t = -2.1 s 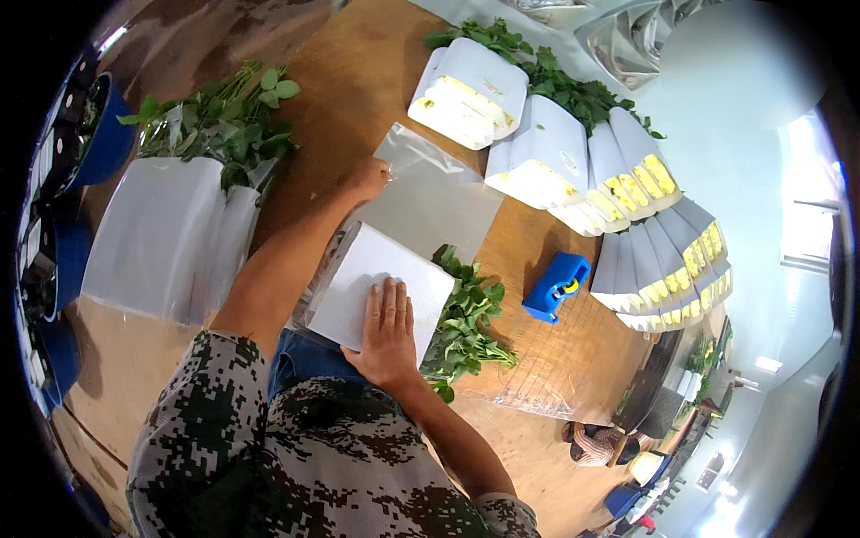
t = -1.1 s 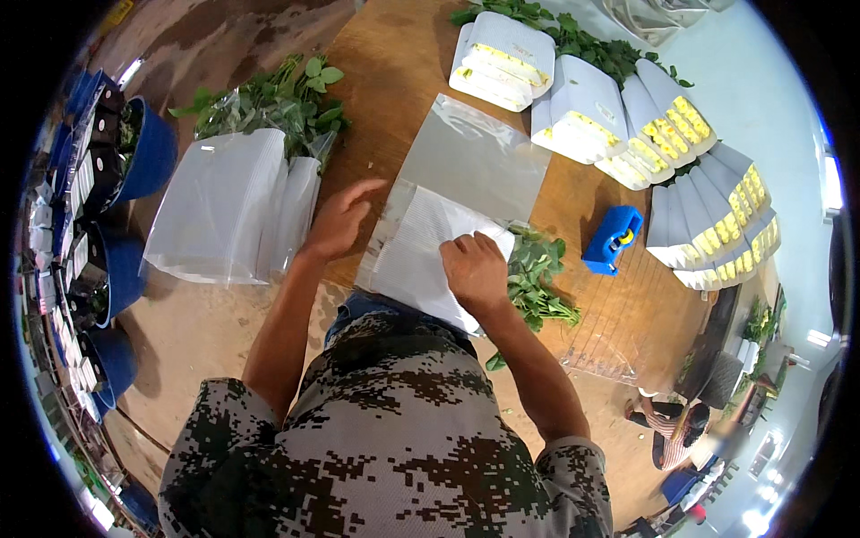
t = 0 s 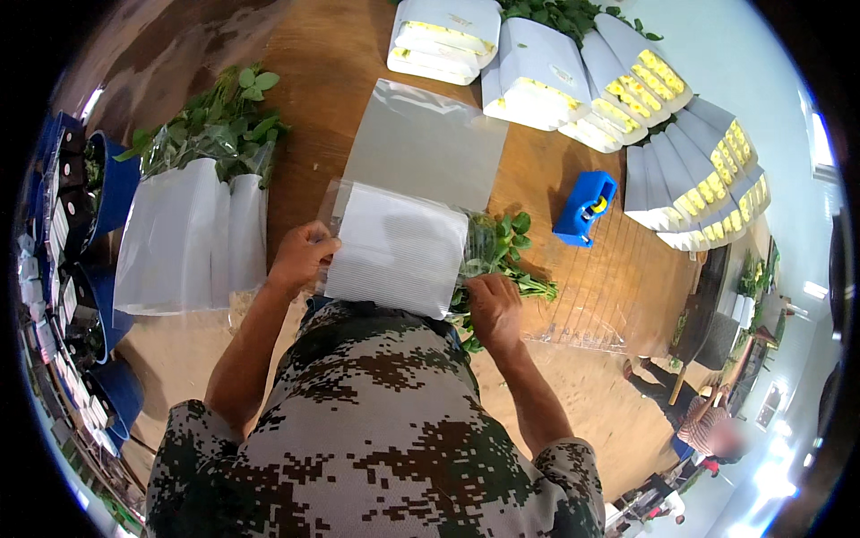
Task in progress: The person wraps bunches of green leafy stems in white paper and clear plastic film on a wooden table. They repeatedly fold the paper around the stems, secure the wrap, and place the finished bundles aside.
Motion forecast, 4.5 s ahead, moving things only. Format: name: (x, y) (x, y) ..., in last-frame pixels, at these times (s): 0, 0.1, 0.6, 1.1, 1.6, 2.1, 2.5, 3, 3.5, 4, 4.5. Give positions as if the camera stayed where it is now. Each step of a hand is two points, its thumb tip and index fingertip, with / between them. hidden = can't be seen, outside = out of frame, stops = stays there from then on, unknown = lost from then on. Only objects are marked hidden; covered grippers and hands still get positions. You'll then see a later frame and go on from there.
left hand: (338, 241)/(331, 248) (337, 240)/(330, 247) (334, 241)/(326, 236) (324, 245)/(320, 229) (321, 246)/(314, 229) (325, 247)/(319, 230) (348, 249)/(343, 231) (359, 250)/(357, 232) (357, 251)/(355, 235) (340, 246)/(333, 224) (449, 326)/(445, 302)
right hand: (477, 292)/(471, 283) (472, 293)/(467, 284) (489, 296)/(483, 291) (573, 247)/(577, 244) (588, 226)/(585, 232) (560, 264)/(556, 275) (408, 307)/(422, 313) (366, 256)/(379, 270) (465, 245)/(490, 264) (477, 281)/(474, 292) (458, 280)/(462, 289)

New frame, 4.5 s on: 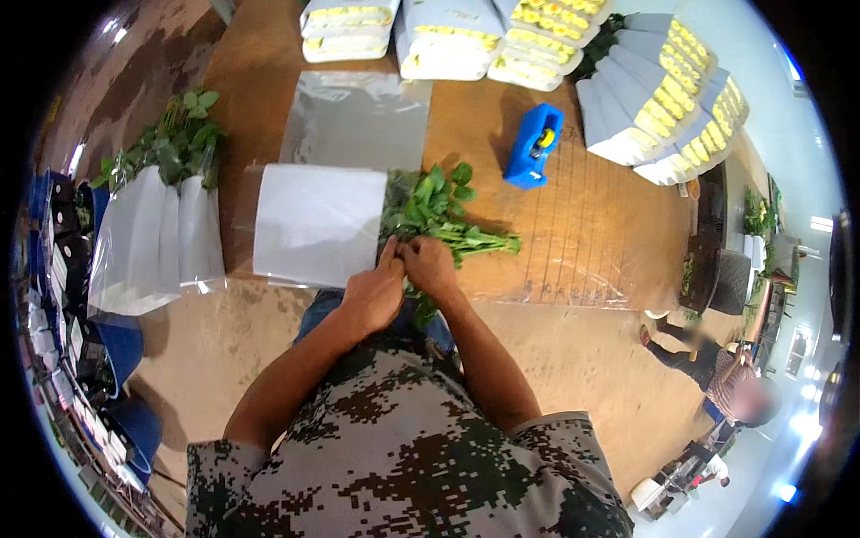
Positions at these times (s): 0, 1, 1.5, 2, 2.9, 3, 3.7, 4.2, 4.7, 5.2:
yellow rose bunch in white corrugated paper: (349, 226) (345, 228) (340, 229) (343, 226) (350, 227) (350, 229) (298, 214) (235, 136) (252, 117) (235, 76)
clear plastic film sheet: (325, 225) (319, 227) (319, 226) (324, 225) (328, 227) (330, 228) (280, 238) (238, 154) (253, 133) (236, 84)
left hand: (398, 294)/(390, 269) (417, 297)/(398, 270) (425, 302)/(415, 282) (425, 333)/(421, 306) (364, 174)/(354, 165) (363, 177)/(353, 169) (262, 194)/(258, 179) (225, 160)/(203, 159) (229, 143)/(209, 137) (215, 105)/(199, 107)
right hand: (402, 245)/(411, 255) (524, 184)/(523, 190) (379, 227)/(391, 229) (382, 250)/(398, 262) (333, 281)/(330, 282) (333, 279)/(330, 279) (353, 282)/(350, 264) (324, 135)/(303, 146) (332, 120)/(309, 131) (290, 74)/(283, 96)

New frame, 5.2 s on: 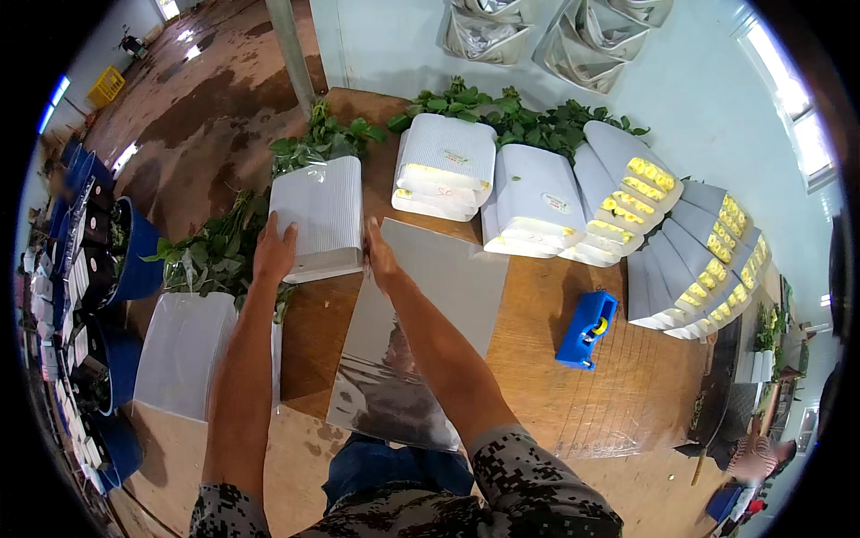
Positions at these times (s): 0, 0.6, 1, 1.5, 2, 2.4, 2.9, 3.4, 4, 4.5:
yellow rose bunch in white corrugated paper: (446, 157) (446, 157) (439, 159) (434, 145) (450, 237) (472, 417) (424, 506) (406, 398) stops
left hand: (293, 227)/(273, 216) (391, 138)/(377, 130) (416, 145)/(406, 156) (401, 136)/(396, 134) (348, 264)/(354, 228) (396, 414)/(402, 355) (398, 447)/(428, 450) (393, 401)/(417, 412) (387, 405)/(415, 404) (392, 396)/(422, 400)
right hand: (375, 219)/(359, 232) (480, 205)/(488, 205) (497, 175)/(478, 181) (480, 159)/(465, 171) (522, 271)/(506, 249) (521, 436)/(503, 410) outside/(457, 522) (387, 336)/(406, 328) (377, 346)/(393, 329) (385, 335)/(400, 323)

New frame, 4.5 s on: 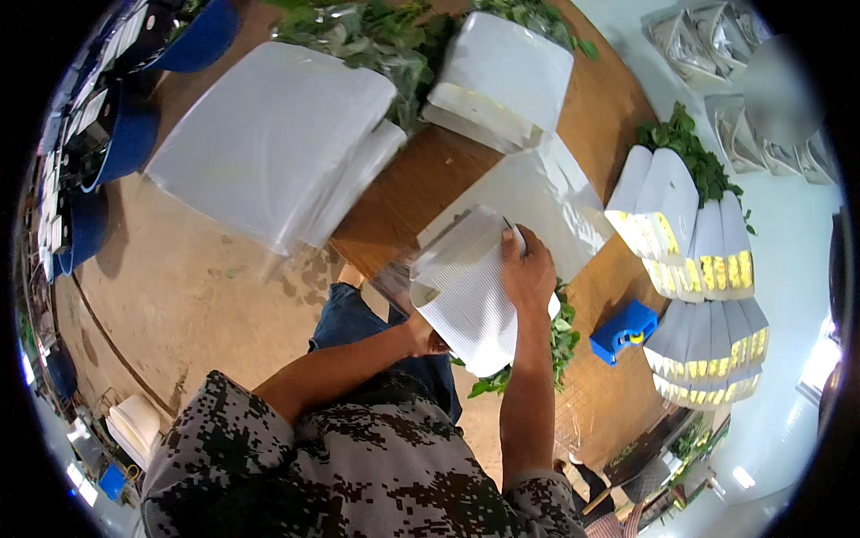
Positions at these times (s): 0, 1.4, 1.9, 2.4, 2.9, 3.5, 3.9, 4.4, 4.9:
yellow rose bunch in white corrugated paper: (484, 296) (498, 307) (498, 307) (498, 307) (498, 307) (498, 307) (498, 307) (494, 302) (486, 297)
clear plastic film sheet: (524, 208) (492, 247) (462, 264) (467, 265) (460, 267) (461, 289) (484, 272) (469, 259) (462, 247)
left hand: (449, 288)/(471, 305) (367, 326)/(365, 316) (361, 336)/(357, 340) (380, 338)/(364, 337) (339, 303)/(336, 286) (381, 330)/(380, 335) (430, 275)/(432, 287) (426, 267)/(421, 248) (418, 257)/(407, 253)
right hand: (509, 232)/(519, 228) (410, 374)/(411, 369) (391, 356)/(396, 346) (379, 347)/(387, 343) (414, 346)/(419, 346) (408, 369)/(437, 364) (509, 387)/(512, 383) (519, 342)/(515, 343) (592, 345)/(588, 344)

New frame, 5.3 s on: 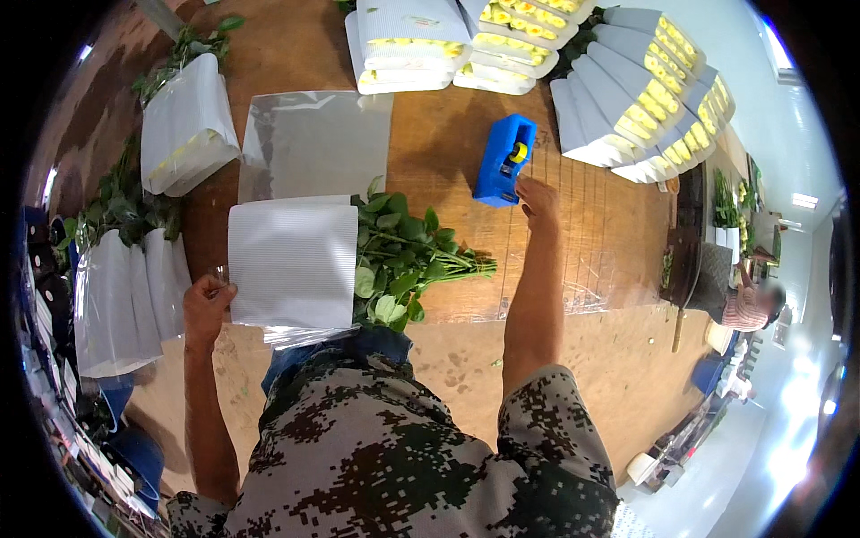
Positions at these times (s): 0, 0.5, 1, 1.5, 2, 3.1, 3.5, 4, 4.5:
clear plastic film sheet: (298, 239) (302, 241) (290, 246) (296, 241) (278, 233) (318, 188) (307, 188) (290, 212) (278, 264)
left hand: (233, 288)/(227, 294) (236, 286)/(231, 290) (247, 282)/(243, 288) (252, 284)/(249, 281) (255, 280)/(250, 269) (282, 160)/(285, 160) (264, 177)/(264, 179) (244, 204)/(249, 199) (240, 283)/(218, 244)
right hand: (522, 178)/(518, 186) (492, 226)/(488, 228) (358, 273)/(346, 251) (369, 226)/(386, 200) (299, 321)/(276, 254) (293, 319)/(275, 251) (285, 321)/(269, 250) (299, 183)/(298, 148) (299, 265)/(299, 263)

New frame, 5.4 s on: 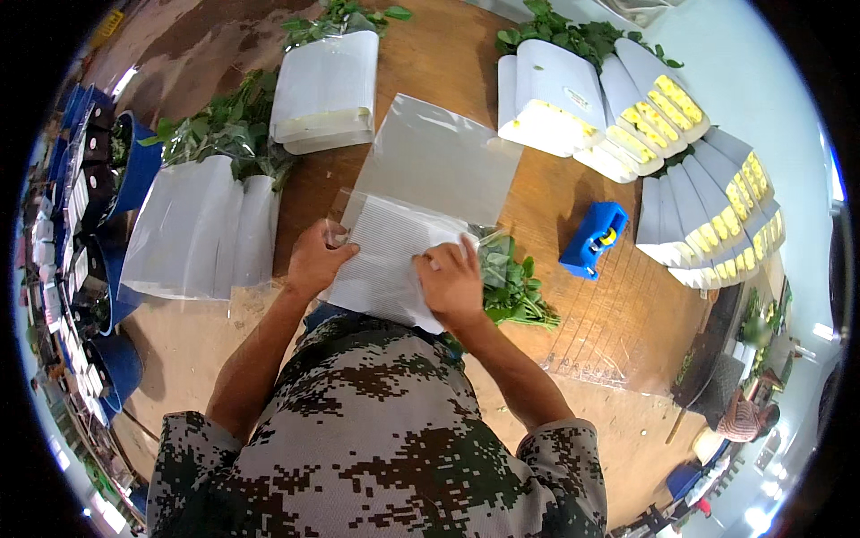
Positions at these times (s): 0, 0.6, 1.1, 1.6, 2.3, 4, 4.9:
left hand: (354, 248)/(340, 233) (347, 252)/(339, 235) (340, 251)/(335, 232) (345, 248)/(337, 224) (366, 253)/(362, 228) (442, 329)/(439, 310) (442, 342)/(439, 327)
right hand: (428, 272)/(422, 264) (475, 315)/(470, 310) (597, 254)/(591, 256) (573, 284)/(577, 290) (384, 249)/(399, 259) (463, 290)/(460, 306) (601, 253)/(597, 257)

